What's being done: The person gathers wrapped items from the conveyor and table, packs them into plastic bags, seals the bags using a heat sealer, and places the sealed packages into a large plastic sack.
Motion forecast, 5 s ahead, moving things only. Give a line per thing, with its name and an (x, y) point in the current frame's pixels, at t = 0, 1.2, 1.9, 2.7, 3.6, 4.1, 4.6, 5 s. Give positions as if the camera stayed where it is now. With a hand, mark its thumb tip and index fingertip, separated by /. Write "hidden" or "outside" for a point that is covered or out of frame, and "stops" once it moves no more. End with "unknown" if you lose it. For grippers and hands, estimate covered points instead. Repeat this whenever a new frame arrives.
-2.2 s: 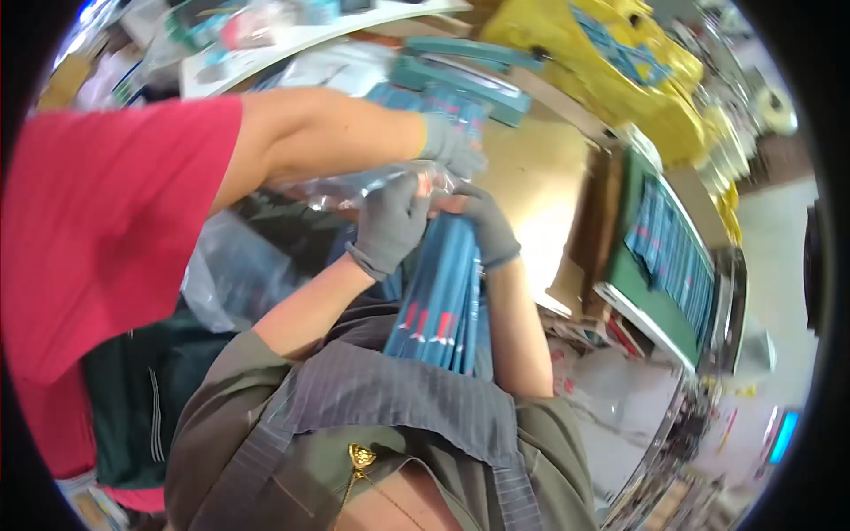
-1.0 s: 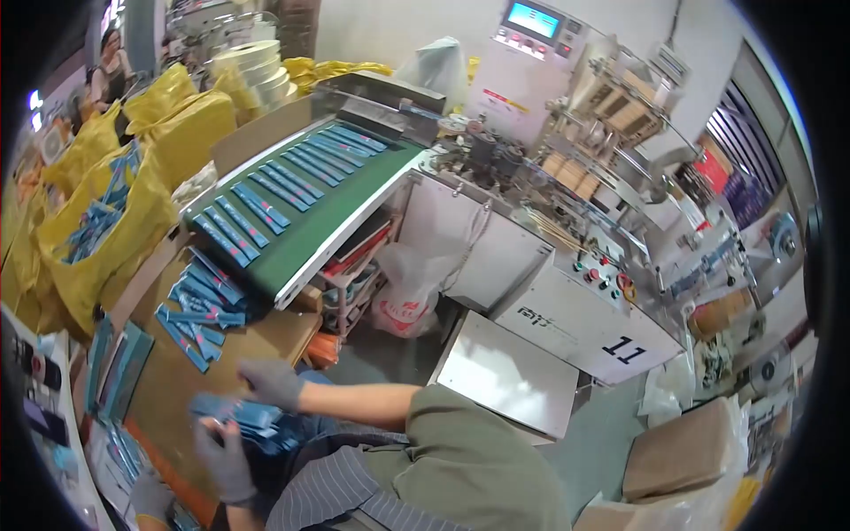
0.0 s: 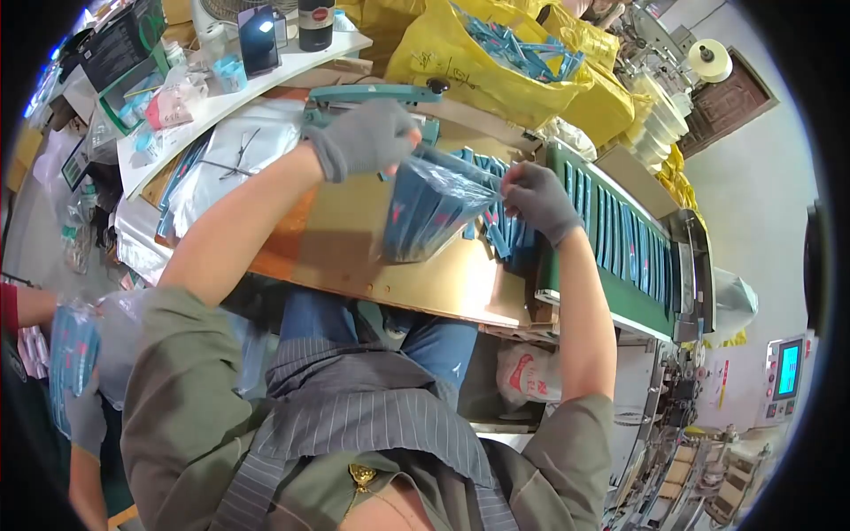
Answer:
bundle of blue wrapped chopsticks: (428, 215) (358, 174) (330, 186) stops
clear plastic bag: (436, 202) (357, 170) (330, 186) stops
clear plastic bag: hidden hidden hidden (367, 239) (394, 223) (355, 178) (399, 162) (399, 162)
bundle of blue wrapped chopsticks: (498, 212) (498, 212) (498, 212) (498, 212) (498, 212) (484, 198) (430, 211) (452, 200)
clear plastic bag: hidden hidden hidden (372, 309) (563, 442) hidden hidden hidden
left hand: (417, 136)/(412, 144) (362, 130)/(362, 135) (259, 181)/(250, 185) (256, 207)/(280, 241) (374, 187)/(398, 194) (415, 176)/(398, 165) (440, 188)/(431, 191) (439, 241)/(437, 176)
right hand: (517, 177)/(518, 172) (422, 92)/(430, 99) (407, 195)/(412, 189) (426, 206)/(423, 207) (421, 222)/(432, 220) (507, 175)/(536, 185) (456, 177)/(439, 187) (435, 225)/(461, 156)

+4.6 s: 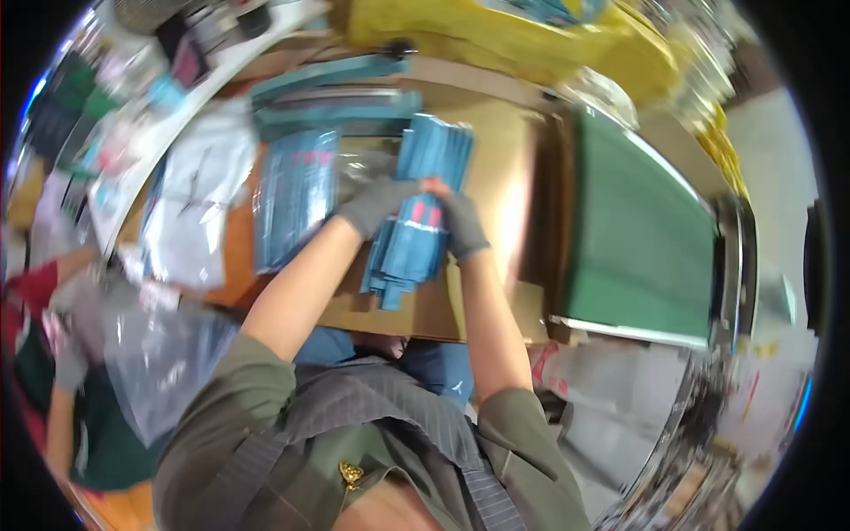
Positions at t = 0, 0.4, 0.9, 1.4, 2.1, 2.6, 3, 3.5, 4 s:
clear plastic bag: (364, 169) (364, 169) (367, 206) (371, 250) (394, 314) (408, 243) (477, 211) (430, 285) (392, 293)
bundle of blue wrapped chopsticks: (418, 212) (407, 247) (319, 408) (358, 401) (385, 371) (355, 297) (480, 269) (383, 336) (351, 336)
left hand: (424, 187)/(419, 185) (391, 313)/(391, 204) (241, 310)/(269, 287) (297, 386)/(287, 367) (384, 412)/(363, 394) (333, 283)/(326, 245) (451, 140)/(434, 141) (331, 307)/(324, 296) (313, 267)/(312, 278)
right hand: (438, 178)/(421, 188) (364, 320)/(411, 182) (270, 354)/(252, 312) (372, 309)/(324, 285) (405, 369)/(419, 357) (392, 317)/(405, 292) (575, 291)/(579, 276) (534, 305)/(533, 299) (508, 288)/(518, 262)

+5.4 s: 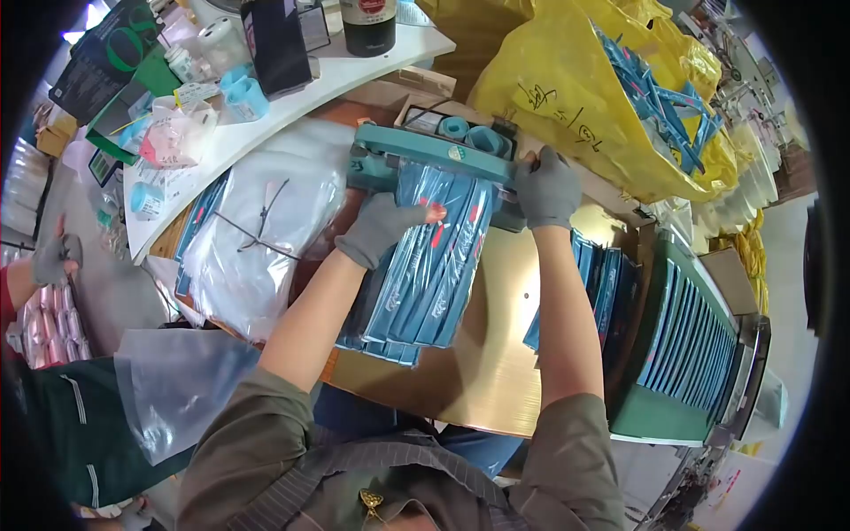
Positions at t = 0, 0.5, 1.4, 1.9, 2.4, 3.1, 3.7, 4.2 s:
teal heat sealer: (436, 159) (452, 169) stops
clear plastic bag: (428, 252) (323, 259) (316, 282) stops
bundle of blue wrapped chopsticks: (428, 256) (323, 259) (316, 282) stops
clear plastic bag: hidden hidden (526, 517) outside (331, 527) (387, 475) (384, 332) (484, 278)
bundle of blue wrapped chopsticks: (591, 295) (591, 295) (591, 295) (591, 295) (591, 295) (591, 295) (598, 286) (571, 282)
left hand: (440, 214)/(439, 206) (328, 222)/(318, 189) (490, 495)/(492, 479) outside/(485, 529) (304, 468)/(319, 466) (373, 462)/(368, 452) (474, 367)/(467, 318) (571, 301)/(528, 265)
right hand: (532, 155)/(540, 167) (501, 482)/(520, 473) (524, 523)/(518, 523) outside (376, 502)/(376, 481) (437, 454)/(435, 447) (694, 327)/(694, 327) (589, 278)/(618, 265)

